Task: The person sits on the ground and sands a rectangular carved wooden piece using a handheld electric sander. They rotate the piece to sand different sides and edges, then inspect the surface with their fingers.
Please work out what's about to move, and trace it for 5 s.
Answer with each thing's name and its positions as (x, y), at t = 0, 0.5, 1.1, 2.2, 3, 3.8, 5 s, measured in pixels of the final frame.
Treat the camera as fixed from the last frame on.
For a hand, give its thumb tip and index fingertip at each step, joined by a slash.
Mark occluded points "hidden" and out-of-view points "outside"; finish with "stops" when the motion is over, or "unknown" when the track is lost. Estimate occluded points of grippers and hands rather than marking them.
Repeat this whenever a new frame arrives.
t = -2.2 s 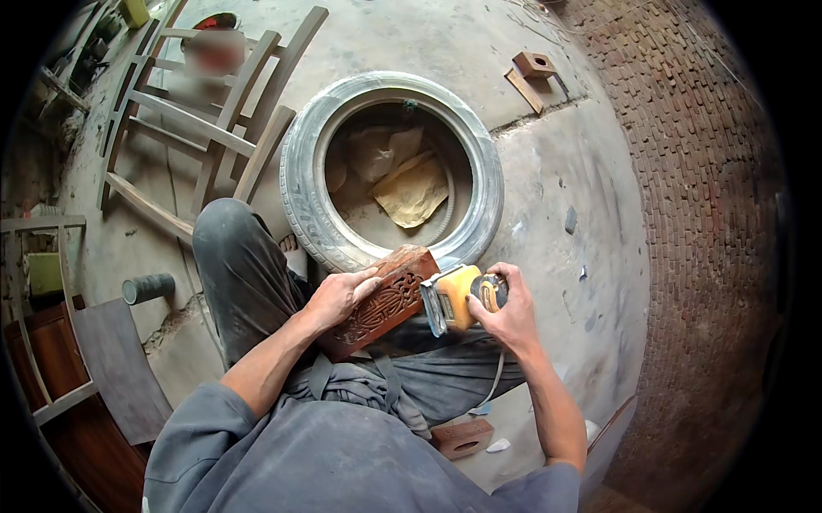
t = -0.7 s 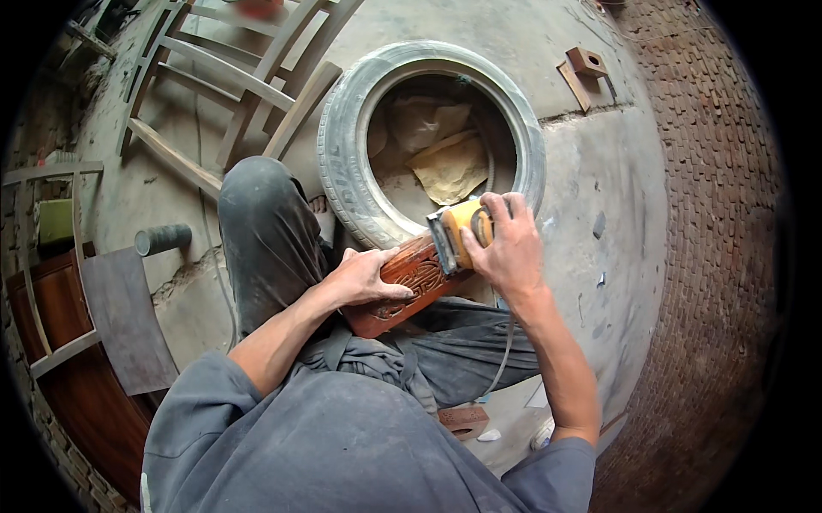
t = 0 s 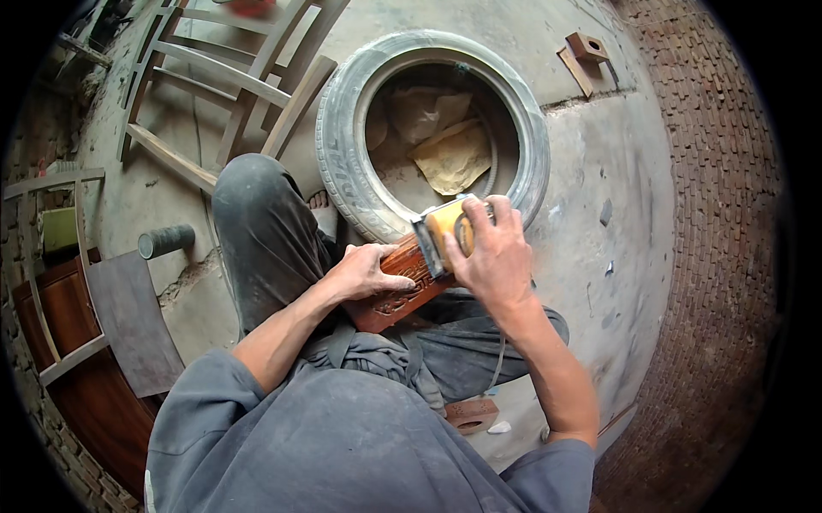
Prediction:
carved wooden box: (401, 281) (402, 280) (401, 280) (418, 276) (414, 276) (411, 274) (407, 275)
yellow electric sander: (450, 235) (458, 234) (455, 234) (472, 225) (470, 225) (479, 237) (463, 242)
right hand: (457, 232)/(470, 202) (464, 231)/(480, 203) (466, 227)/(481, 200) (469, 214)/(483, 191) (475, 219)/(489, 195) (480, 233)/(498, 212) (468, 244)/(477, 221)

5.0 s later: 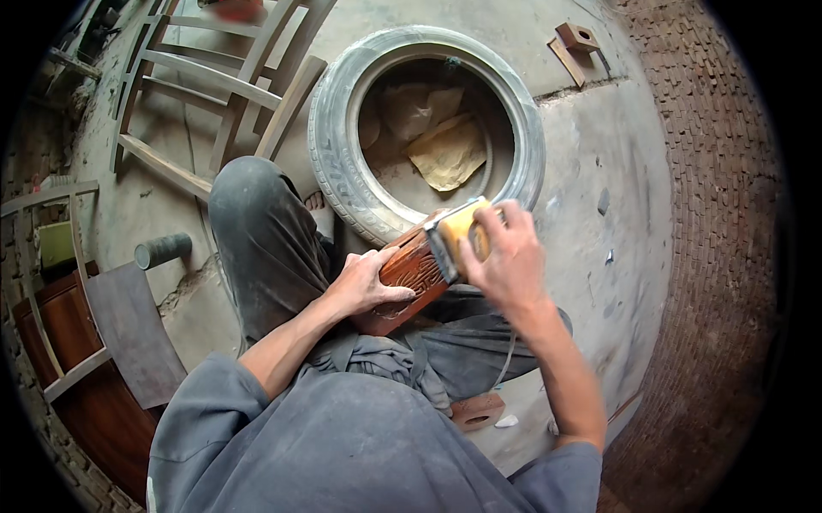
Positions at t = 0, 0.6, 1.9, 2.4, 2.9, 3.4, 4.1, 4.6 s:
yellow electric sander: (462, 239) (476, 248) (488, 253) (485, 259) (468, 277) (463, 274) (482, 232) (458, 242)
left hand: (410, 297)/(401, 250) (407, 297)/(401, 255) (405, 294)/(403, 253) (405, 294)/(402, 252) (389, 268)/(392, 257) (391, 264)/(391, 256) (363, 272)/(382, 276) (363, 269)/(381, 271)
right hand: (467, 240)/(476, 216) (482, 252)/(497, 232) (492, 256)/(506, 237) (490, 265)/(505, 246) (463, 300)/(478, 282) (455, 291)/(470, 272) (479, 242)/(489, 220) (464, 240)/(476, 216)

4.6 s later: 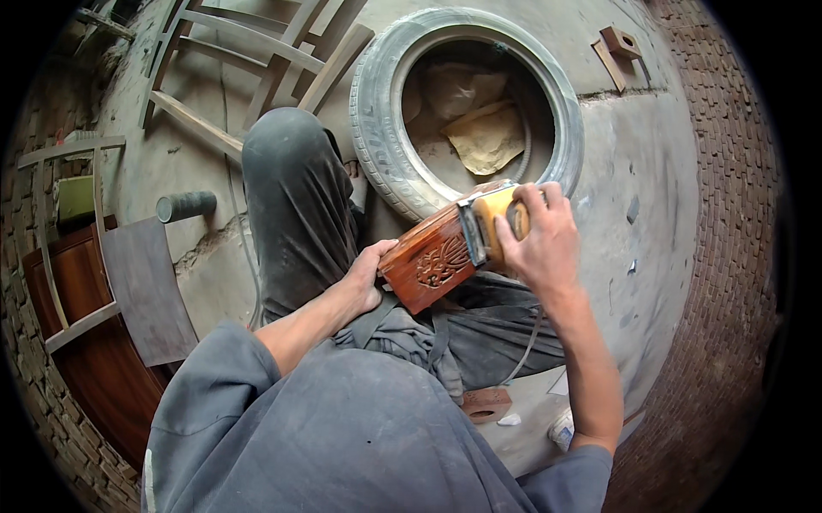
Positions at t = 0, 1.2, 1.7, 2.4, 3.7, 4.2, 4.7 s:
carved wooden box: (443, 250) (463, 230) (464, 229) (465, 232) (440, 249) (460, 233) (447, 243)
yellow electric sander: (497, 222) (433, 256) (437, 258) (427, 268) (457, 231) (444, 255) (493, 231)
right hand: (503, 220)/(517, 197) (438, 273)/(446, 248) (442, 272)/(449, 250) (432, 287)/(440, 266) (460, 242)/(472, 215) (441, 273)/(452, 259) (499, 234)/(515, 214)

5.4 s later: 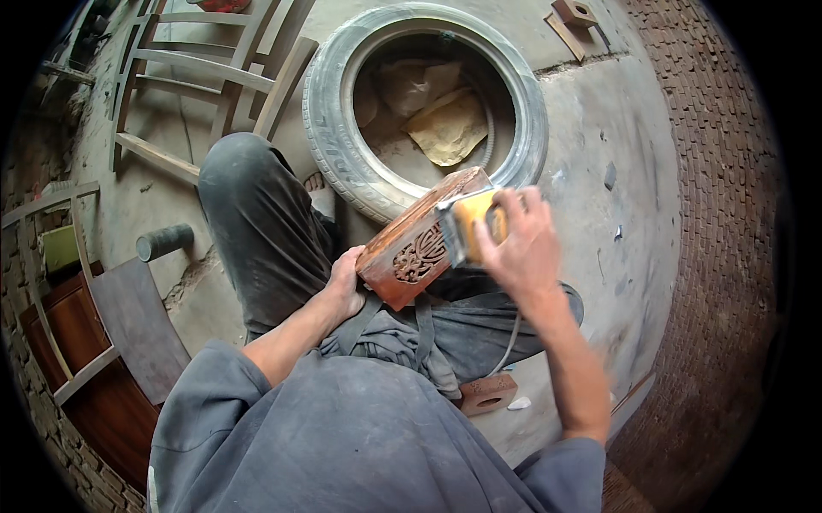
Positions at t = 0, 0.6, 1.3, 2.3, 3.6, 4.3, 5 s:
carved wooden box: (424, 240) (421, 245) (426, 232) (443, 230) (441, 229) (432, 233) (433, 238)
yellow electric sander: (477, 226) (497, 209) (446, 273) (413, 285) (388, 283) (450, 258) (504, 223)
right hand: (483, 222)/(497, 203) (501, 226)/(514, 206) (459, 301)/(460, 284) (431, 316)/(424, 304) (405, 315)/(396, 301) (458, 270)/(469, 242) (516, 214)/(531, 198)

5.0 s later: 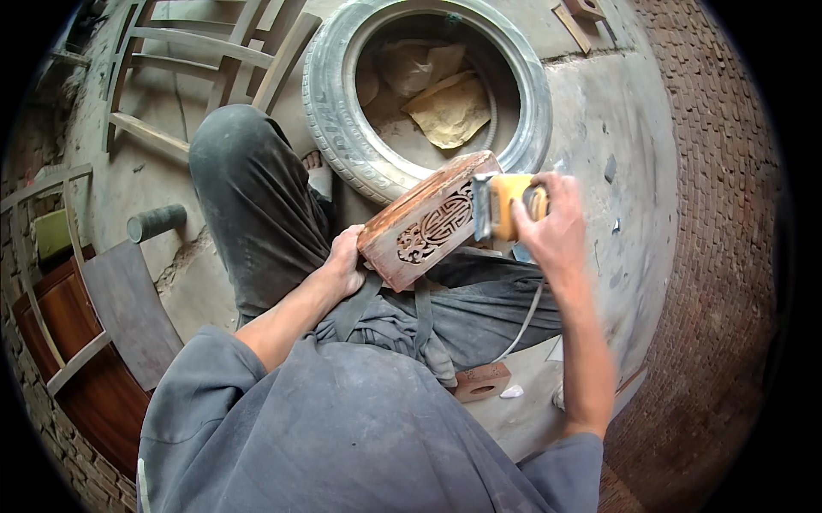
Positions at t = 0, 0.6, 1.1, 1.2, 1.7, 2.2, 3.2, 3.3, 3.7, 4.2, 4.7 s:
carved wooden box: (433, 221) (433, 211) (446, 196) (449, 196) (442, 213) (445, 214) (444, 216) (444, 216) (443, 216) (449, 209) (449, 211)
yellow electric sander: (509, 206) (445, 257) (377, 258) (381, 261) (410, 288) (427, 280) (437, 265) (428, 272) (411, 282) (395, 255) (394, 250)
right hand: (522, 198)/(538, 182) (452, 283)/(456, 262) (389, 290)/(381, 271) (391, 296)/(380, 277) (421, 324)/(416, 307) (437, 304)/(437, 285) (445, 287)/(448, 266) (438, 296)/(442, 274) (420, 311)/(417, 293) (406, 282)/(402, 263) (404, 278)/(400, 257)

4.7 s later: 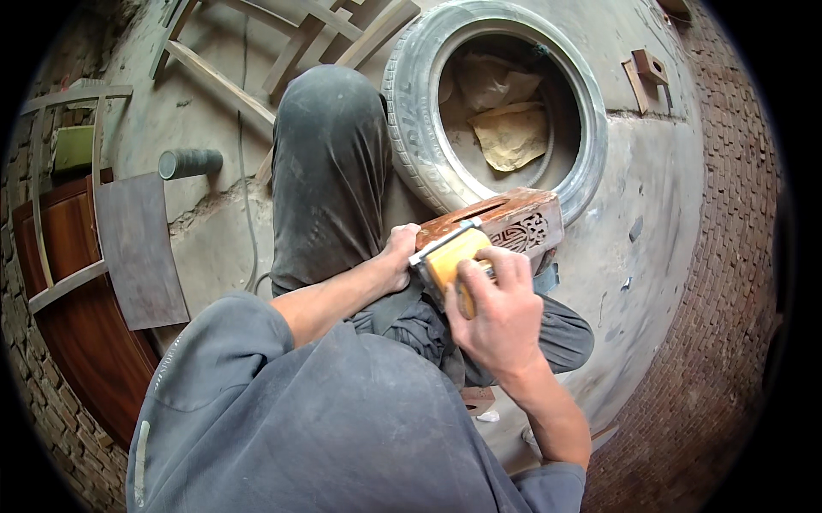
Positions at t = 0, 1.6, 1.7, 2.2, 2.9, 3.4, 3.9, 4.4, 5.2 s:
carved wooden box: (495, 231) (493, 227) (480, 233) (492, 235) (494, 233) (476, 247) (471, 243) (498, 234) (453, 244)
yellow electric sander: (456, 260) (464, 261) (499, 250) (451, 266) (463, 261) (524, 236) (505, 245) (442, 254) (499, 233)
left hand: (419, 226)/(437, 230) (416, 230)/(432, 235) (417, 231)/(430, 238) (416, 229)/(434, 235) (417, 230)/(433, 237) (415, 231)/(429, 239) (415, 230)/(431, 237) (425, 228)/(441, 236) (403, 226)/(417, 232)
right hand: (457, 288)/(462, 268) (464, 284)/(474, 264) (498, 262)/(512, 241) (454, 290)/(461, 269) (459, 284)/(470, 262) (532, 239)/(548, 222) (510, 252)/(525, 234) (447, 276)/(462, 245) (499, 240)/(518, 215)

